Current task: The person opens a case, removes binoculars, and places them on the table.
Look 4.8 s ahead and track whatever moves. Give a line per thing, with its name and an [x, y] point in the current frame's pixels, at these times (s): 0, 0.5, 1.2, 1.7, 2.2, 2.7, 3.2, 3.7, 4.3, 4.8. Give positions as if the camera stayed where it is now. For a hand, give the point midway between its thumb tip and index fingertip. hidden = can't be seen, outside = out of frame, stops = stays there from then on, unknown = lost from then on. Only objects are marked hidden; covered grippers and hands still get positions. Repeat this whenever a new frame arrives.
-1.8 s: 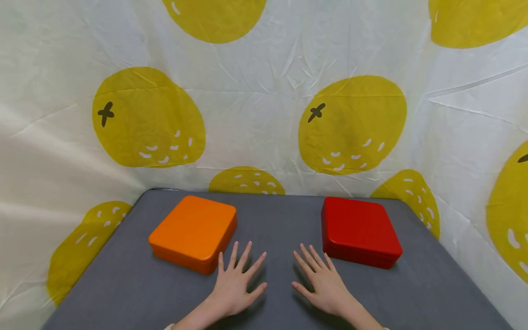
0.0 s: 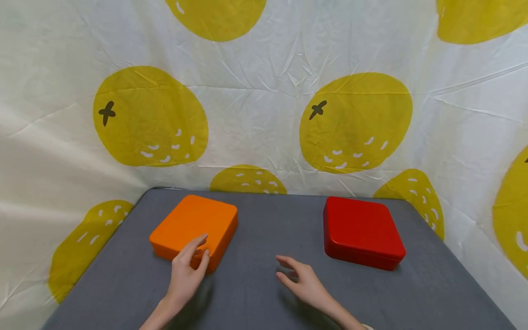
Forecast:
left hand: [212, 245] [178, 238] [149, 221] [155, 222] [155, 227] [157, 234] [155, 234] [156, 235] stops
right hand: [280, 268] [268, 265] [254, 257] [242, 253] [229, 255] [223, 251] [219, 254] [219, 257] [216, 255] [210, 256]

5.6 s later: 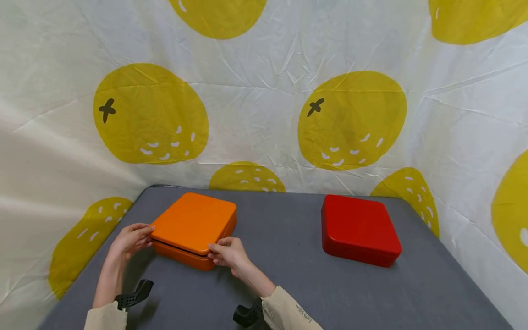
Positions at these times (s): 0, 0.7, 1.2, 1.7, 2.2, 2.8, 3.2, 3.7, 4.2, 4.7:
orange square lid: [195, 222] [196, 218] [204, 216] [212, 220] [225, 220] [247, 219] [261, 218] [275, 218] [283, 225] [282, 231]
left hand: [159, 229] [159, 228] [165, 229] [174, 236] [190, 236] [213, 239] [228, 237] [245, 235] [255, 238] [255, 245]
right hand: [215, 246] [222, 240] [233, 237] [246, 242] [263, 243] [286, 243] [300, 242] [316, 237] [324, 239] [321, 245]

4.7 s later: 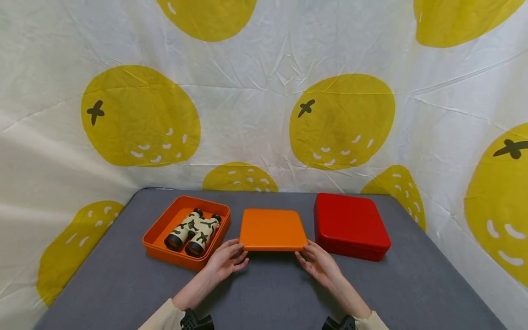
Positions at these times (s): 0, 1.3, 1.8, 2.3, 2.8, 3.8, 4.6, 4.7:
left hand: [246, 243] [237, 239] [236, 239] [232, 234] [226, 228] [158, 220] [161, 216] [163, 215]
right hand: [311, 243] [317, 239] [314, 242] [308, 242] [291, 243] [246, 243] [219, 232] [216, 231]

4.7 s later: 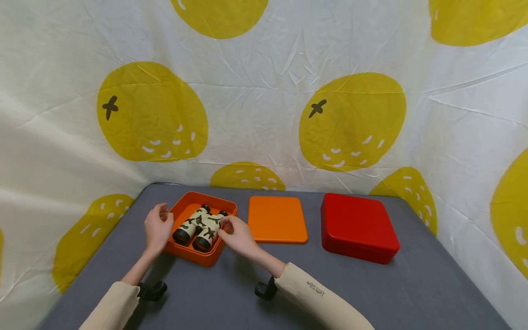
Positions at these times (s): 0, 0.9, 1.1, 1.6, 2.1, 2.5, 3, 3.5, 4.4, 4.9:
camouflage binoculars: [203, 226] [205, 226] [206, 226] [204, 228] [203, 228] [203, 226] [204, 221] [203, 216] [209, 201] [218, 203]
left hand: [172, 210] [184, 212] [183, 211] [183, 212] [182, 212] [182, 212] [182, 212] [182, 211] [182, 209] [186, 209]
right hand: [223, 227] [209, 227] [206, 226] [203, 225] [204, 228] [204, 225] [201, 221] [199, 217] [206, 202] [216, 205]

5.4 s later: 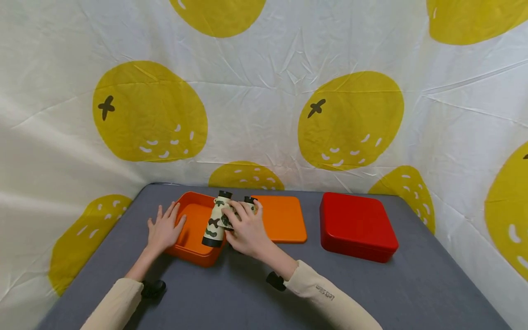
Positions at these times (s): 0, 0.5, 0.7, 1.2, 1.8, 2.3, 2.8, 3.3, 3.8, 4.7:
camouflage binoculars: [230, 218] [240, 227] [243, 230] [242, 243] [244, 255] [244, 263] [243, 263] stops
right hand: [228, 219] [239, 229] [241, 233] [241, 246] [243, 258] [242, 264] [241, 263] [238, 263] [237, 260] [280, 262]

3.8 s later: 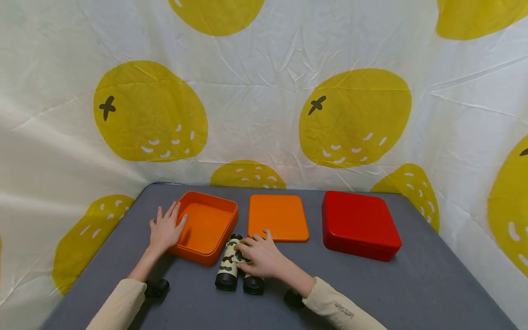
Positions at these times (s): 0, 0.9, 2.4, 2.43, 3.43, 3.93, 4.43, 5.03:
right hand: [240, 258] [284, 259] [392, 240] [394, 239] unknown

